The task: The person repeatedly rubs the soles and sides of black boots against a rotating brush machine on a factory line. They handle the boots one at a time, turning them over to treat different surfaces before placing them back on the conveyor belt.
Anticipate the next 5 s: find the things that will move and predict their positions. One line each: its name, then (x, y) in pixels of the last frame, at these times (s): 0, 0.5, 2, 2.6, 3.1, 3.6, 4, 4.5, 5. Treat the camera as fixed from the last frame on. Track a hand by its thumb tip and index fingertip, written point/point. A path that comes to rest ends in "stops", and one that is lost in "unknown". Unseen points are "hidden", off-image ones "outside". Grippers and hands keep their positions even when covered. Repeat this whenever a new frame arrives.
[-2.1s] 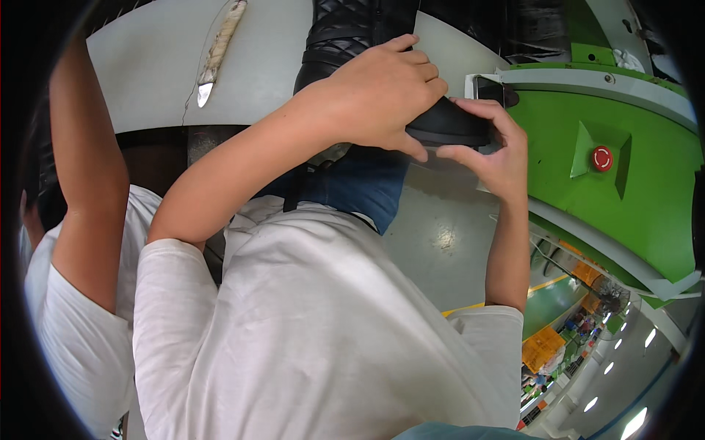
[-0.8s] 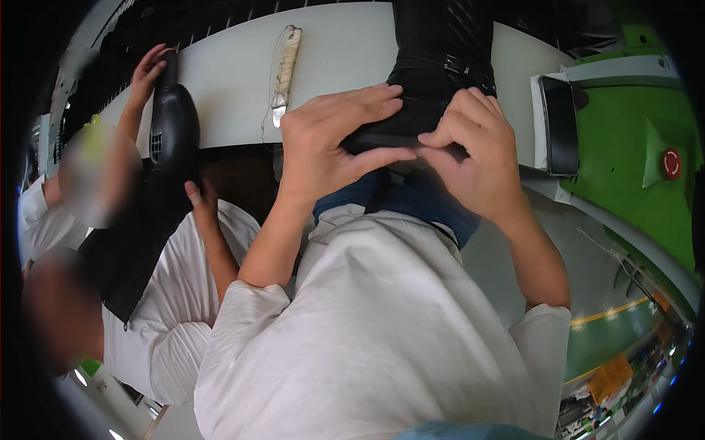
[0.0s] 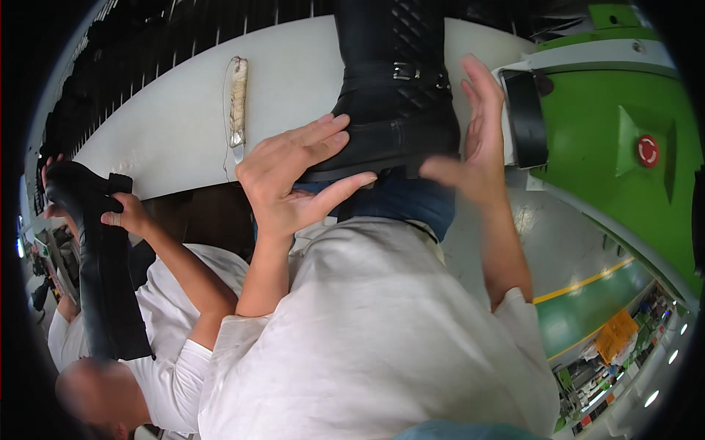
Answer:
black quilted buckle boot: (393, 71) (450, 78) hidden hidden hidden hidden hidden hidden hidden
black quilted buckle boot: hidden hidden outside outside (332, 1) (459, 125) (466, 146) (499, 249) (516, 361)
black rubber sole: hidden hidden hidden hidden hidden (175, 149) (303, 85) (298, 184) (298, 184)
left hand: (363, 171)/(337, 142) (354, 217)/(312, 178) unknown
right hand: (416, 155)/(463, 67) (447, 167)/(459, 116) outside outside outside (515, 200)/(509, 139) (535, 233)/(525, 175) (555, 247)/(516, 212) (634, 303)/(573, 286)

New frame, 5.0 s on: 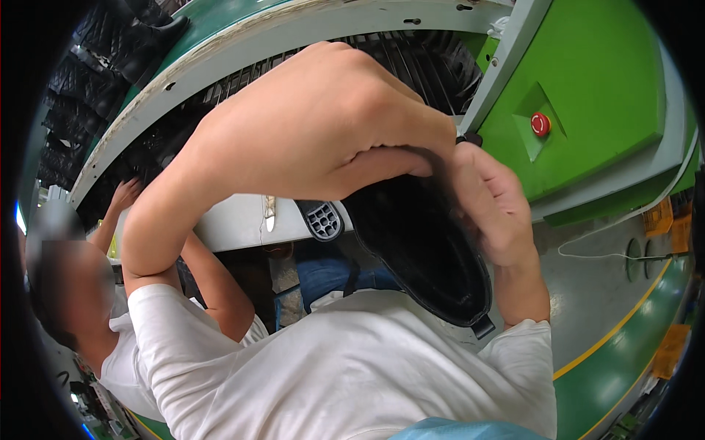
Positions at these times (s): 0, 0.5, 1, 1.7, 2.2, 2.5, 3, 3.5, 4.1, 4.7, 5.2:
black quilted buckle boot: (424, 242) (438, 246) (456, 223) (453, 208) (439, 243) (407, 255) (390, 253) (390, 255) (395, 263) (394, 281) (412, 248)
black rubber sole: (319, 214) (319, 214) (319, 214) (321, 192) (338, 167) (330, 179) (339, 133) (340, 136) (356, 149) (346, 166) (372, 170)
left hand: (410, 172)/(426, 155) (411, 187)/(413, 166) (540, 118)/(522, 98) (321, 133)/(307, 120) (334, 112)/(342, 99) (341, 119)/(351, 101) (367, 166)/(354, 114) (368, 169)/(357, 118) (370, 179)/(362, 128) (373, 203)/(351, 148) (331, 218)/(314, 163)
right hand: (462, 160)/(441, 191) (407, 185)/(411, 201) (402, 161)/(382, 181) (449, 149)/(411, 157) (464, 175)/(389, 181) (428, 201)/(370, 199) (411, 213)/(370, 206) (412, 215)/(369, 209) (417, 220)/(370, 217) (406, 217)/(383, 204) (436, 209)/(443, 185)

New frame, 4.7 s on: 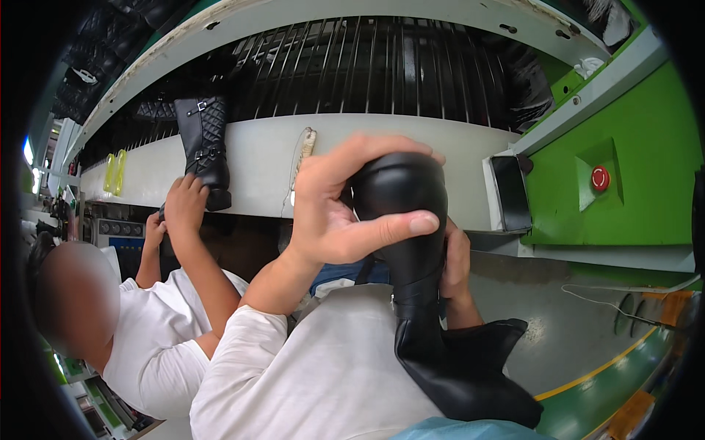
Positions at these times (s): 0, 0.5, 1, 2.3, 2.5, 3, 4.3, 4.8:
black quilted buckle boot: (421, 302) (443, 267) (443, 283) (426, 154) (416, 166) (407, 165) (445, 180) (355, 150)
black rubber sole: (394, 161) (421, 171) (414, 200) (420, 231) (424, 227) (411, 236) hidden (473, 178)
left hand: (431, 222)/(422, 152) (371, 220)/(364, 152) (367, 240)/(373, 205) (377, 245)/(371, 209) (386, 242)/(374, 209) (398, 254)/(391, 206) (432, 223)/(455, 159) (419, 176)/(411, 100)
right hand: (444, 232)/(419, 208) (471, 226)/(485, 204) (476, 225)/(477, 206) (466, 155)/(473, 176) (447, 192)/(462, 169) (415, 240)/(407, 230) (458, 172)/(467, 103) (511, 166)/(493, 126)

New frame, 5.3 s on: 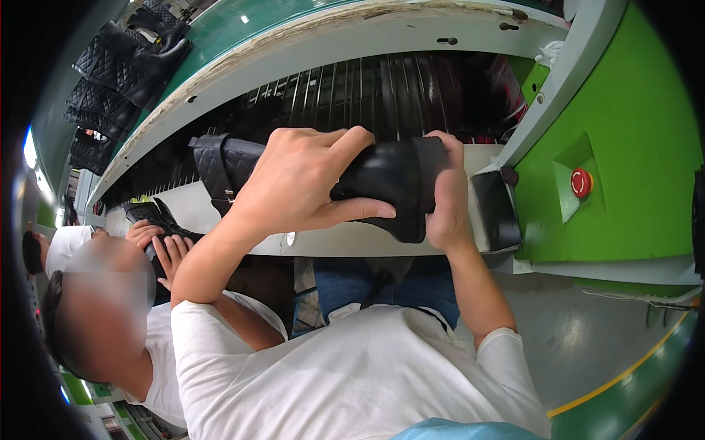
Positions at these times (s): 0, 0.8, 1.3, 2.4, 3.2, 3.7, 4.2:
black quilted buckle boot: (347, 176) (367, 186) (325, 156) (385, 189) (369, 171) (382, 186) (387, 180)
black rubber sole: (427, 187) (438, 195) (387, 191) (413, 242) (422, 248) (355, 242) (382, 245)
left hand: (378, 216)/(363, 145) (393, 218)/(382, 143) (318, 139)/(334, 138) (369, 249)/(354, 197) (415, 247)/(414, 201) (348, 248)/(313, 200) (363, 252)/(350, 214)
right hand: (442, 168)/(424, 138) (458, 165)/(443, 142) (372, 235)/(404, 158) (397, 239)/(407, 223) (422, 245)/(426, 209) (396, 260)/(394, 222) (382, 242)/(379, 232)

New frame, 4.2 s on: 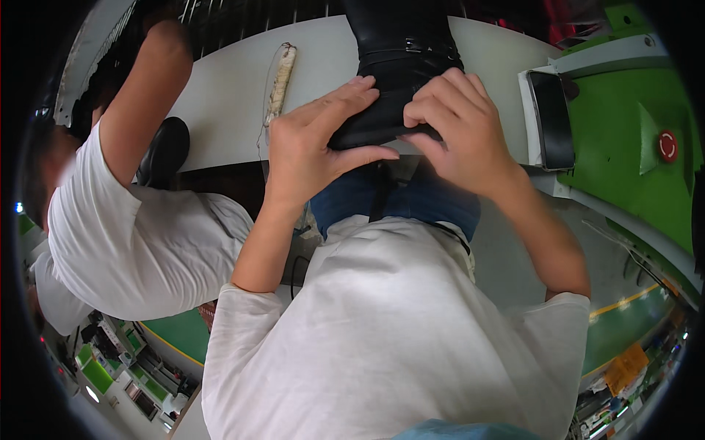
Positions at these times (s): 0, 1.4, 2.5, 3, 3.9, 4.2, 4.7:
black quilted buckle boot: (405, 55) (551, 48) hidden hidden hidden hidden hidden
black rubber sole: (391, 136) (413, 193) hidden hidden hidden hidden hidden
black rubber sole: hidden hidden hidden (333, 122) (340, 81) (335, 104) (340, 78)
left hand: (385, 149)/(369, 94) (335, 196)/(273, 109) (371, 93)/(357, 69) (193, 67)/outside (321, 61)/(308, 48) (375, 49)/(328, 13) unknown
right hand: (412, 136)/(415, 122) (534, 157)/(568, 94) unknown

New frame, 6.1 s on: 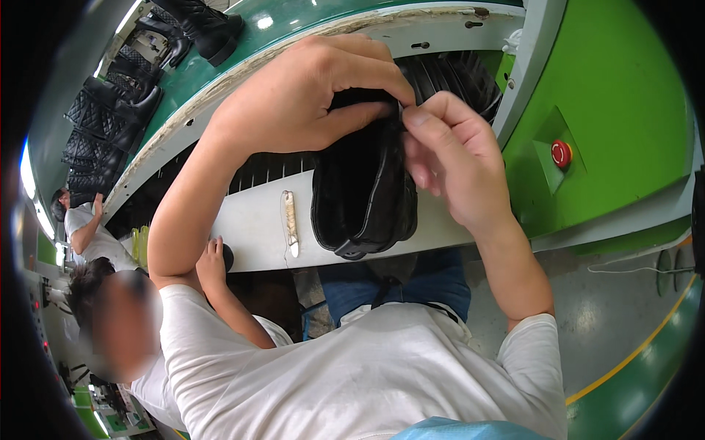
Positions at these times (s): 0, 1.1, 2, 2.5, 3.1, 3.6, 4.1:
black rubber sole: (327, 210) (327, 210) (335, 211) (343, 196) (307, 171) (316, 181) (316, 182)
black quilted buckle boot: (363, 181) (417, 217) (443, 269) (440, 260) (403, 292) (380, 294) (379, 296)
left hand: (367, 112)/(399, 101) (544, 311)/(542, 277) (342, 148)/(342, 129) (328, 148)/(329, 133) (308, 187)/(323, 145) (339, 212)/(328, 157) (337, 214)/(327, 160)
right hand: (408, 110)/(418, 126) (417, 156)/(401, 158) (460, 218)/(411, 210) (455, 175)/(388, 196) (410, 222)/(363, 239) (404, 232)/(363, 250) (404, 233)/(363, 253)

